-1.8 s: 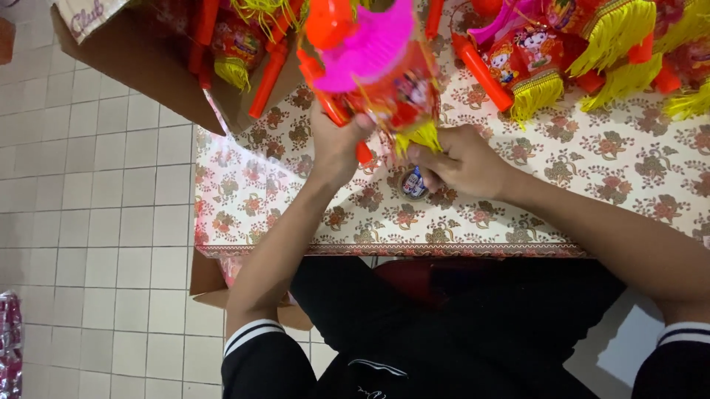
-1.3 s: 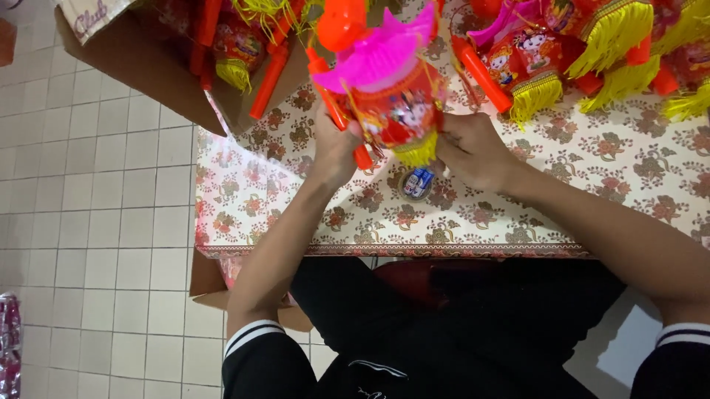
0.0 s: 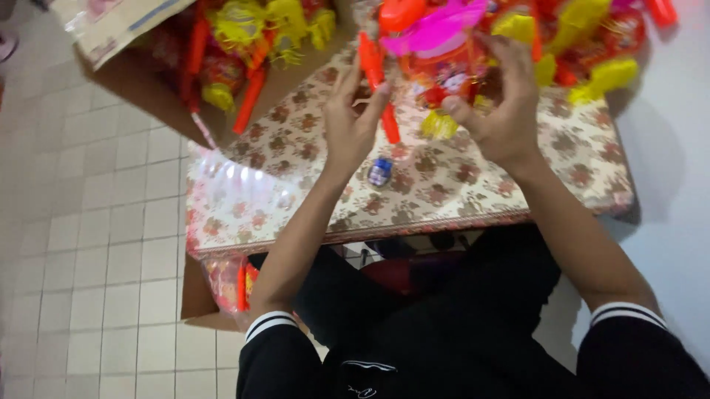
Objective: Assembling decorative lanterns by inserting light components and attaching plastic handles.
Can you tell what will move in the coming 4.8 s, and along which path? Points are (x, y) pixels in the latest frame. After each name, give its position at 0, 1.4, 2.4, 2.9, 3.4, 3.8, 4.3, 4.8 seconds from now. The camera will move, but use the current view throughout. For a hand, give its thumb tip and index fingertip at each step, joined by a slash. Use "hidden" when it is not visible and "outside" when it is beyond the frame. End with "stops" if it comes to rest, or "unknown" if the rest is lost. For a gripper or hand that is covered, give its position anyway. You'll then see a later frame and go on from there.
red lantern with pink top and yellow tassel: (438, 61) (542, 53) (507, 81) stops
red lantern with pink top and yellow tassel: hidden (186, 60) (176, 95) (171, 113) (113, 146) (89, 156) (186, 182) (209, 188)
orange-red plastic lantern handle: hidden (218, 85) (221, 134) (222, 157) (234, 156) (285, 116) (344, 144) (353, 140)
left hand: (386, 83)/(367, 45) (518, 91)/(512, 65) (208, 79)/(160, 56) (202, 115)/(130, 110) (121, 159)/(58, 149) (59, 200)/(55, 192) (172, 187)/(157, 178) (345, 159)/(322, 124)
right hand: (446, 96)/(474, 33) (552, 71)/(567, 58) (237, 106)/(221, 71) (250, 107)/(228, 60) (240, 135)/(252, 88) (263, 143)/(283, 129) (345, 154)/(336, 139) (354, 139)/(351, 134)

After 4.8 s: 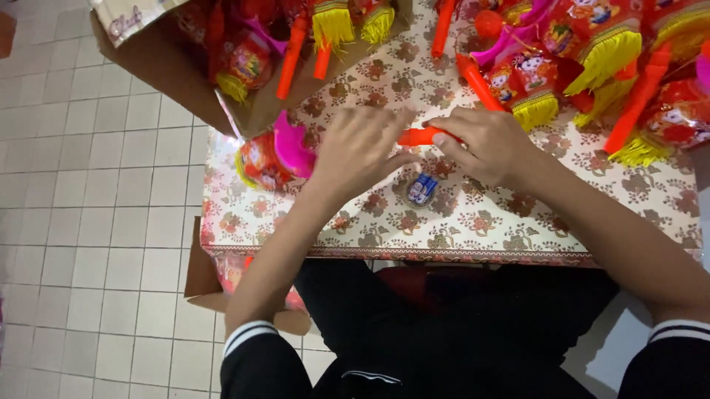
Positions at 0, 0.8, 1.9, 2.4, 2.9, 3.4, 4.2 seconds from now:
left hand: (421, 156)/(409, 112) (421, 145)/(420, 122) (419, 142)/(414, 123) (417, 142)/(413, 122) (415, 147)/(410, 136) (410, 140)/(401, 145) (423, 149)/(425, 103)
right hand: (437, 137)/(430, 128) (429, 147)/(435, 113) (436, 143)/(435, 122) (434, 137)/(433, 123) (429, 144)/(429, 128) (431, 147)/(432, 132) (428, 148)/(436, 128)

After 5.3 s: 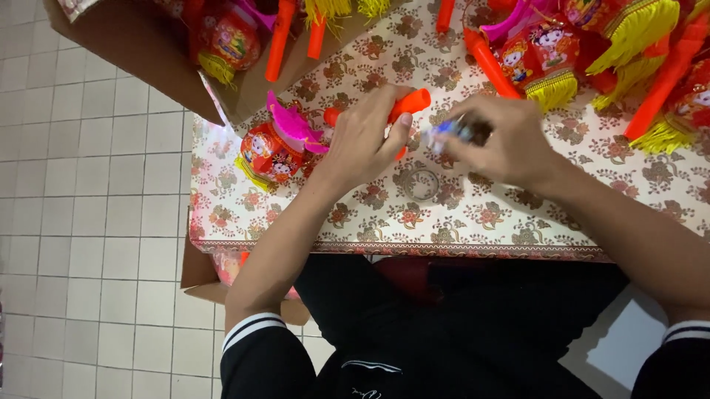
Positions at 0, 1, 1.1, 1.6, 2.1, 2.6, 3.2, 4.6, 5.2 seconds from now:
orange-red plastic lantern handle: (406, 105) (421, 116) (422, 118) (425, 120) (440, 126) (455, 117) (431, 140) (429, 126) (433, 121)
pair of blue and white batteries: (448, 132) (475, 118) (472, 120) (461, 127) (472, 120) (433, 105) (413, 140) hidden hidden
small clear tape roll: (422, 184) (422, 184) (422, 184) (422, 184) (422, 184) (398, 161) hidden (424, 155) (424, 155)
left hand: (409, 117)/(412, 97) (421, 129)/(431, 108) (424, 131)/(434, 109) (424, 133)/(437, 112) (435, 146)/(437, 110) (378, 152)/(385, 139) (411, 125)/(410, 102) (424, 137)/(425, 120) (424, 126)/(427, 110)
right hand: (440, 139)/(446, 123) (465, 128)/(505, 114) (464, 128)/(499, 118) (456, 149)/(479, 132) (450, 137)/(455, 108) (442, 120)/(436, 102) (426, 148)/(421, 131) (437, 138)/(437, 123) (452, 123)/(453, 123)

